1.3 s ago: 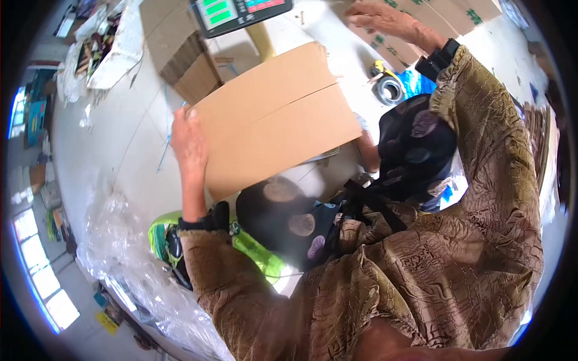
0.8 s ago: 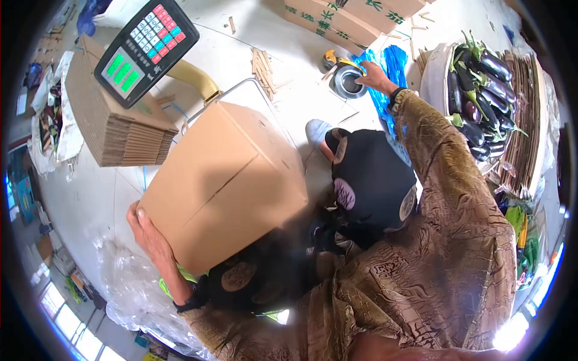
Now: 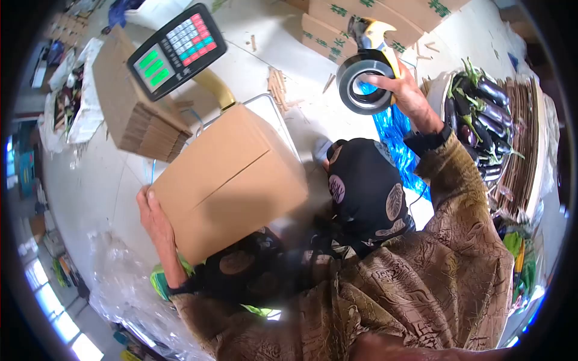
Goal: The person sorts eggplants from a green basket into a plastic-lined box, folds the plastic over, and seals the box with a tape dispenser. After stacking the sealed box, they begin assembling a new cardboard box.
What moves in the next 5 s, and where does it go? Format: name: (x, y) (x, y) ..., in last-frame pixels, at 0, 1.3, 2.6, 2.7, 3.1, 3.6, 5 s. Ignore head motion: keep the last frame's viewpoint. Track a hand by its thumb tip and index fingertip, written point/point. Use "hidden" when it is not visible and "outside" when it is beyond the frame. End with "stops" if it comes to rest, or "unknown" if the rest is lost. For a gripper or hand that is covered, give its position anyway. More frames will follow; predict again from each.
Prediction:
yellow tape dispenser with tape roll: (370, 68) (169, 236) (174, 223) (175, 222) (173, 231) (173, 226) (174, 232)
left hand: (148, 192)/(148, 186) (144, 248)/(157, 238) (143, 239)/(148, 240) (141, 243)/(146, 243) (151, 248)/(157, 246) (165, 229)/(170, 229) (155, 200)/(143, 190)
right hand: (372, 79)/(368, 56) (200, 245)/(171, 219) (211, 227)/(181, 186) (211, 227)/(180, 188) (200, 237)/(164, 214) (195, 233)/(159, 213) (198, 233)/(168, 213)

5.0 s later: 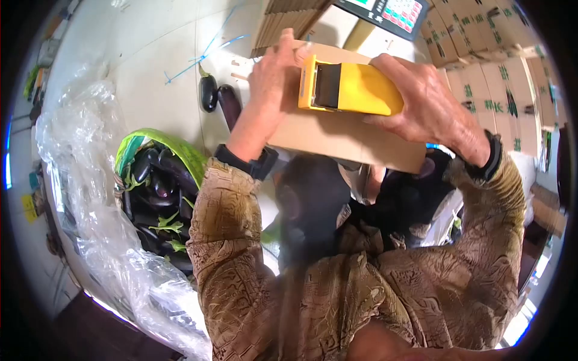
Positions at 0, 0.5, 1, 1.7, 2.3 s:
yellow tape dispenser with tape roll: (350, 88) (452, 132) (433, 132) (440, 131) (450, 133)
left hand: (308, 48)/(287, 31) (313, 48)/(288, 28) (350, 62)/(354, 40) (384, 78)/(381, 57) (386, 81)/(380, 54)
right hand: (379, 114)/(387, 71) (453, 152)/(460, 123) (434, 148)/(443, 123) (441, 151)/(449, 126) (452, 157)/(460, 123)

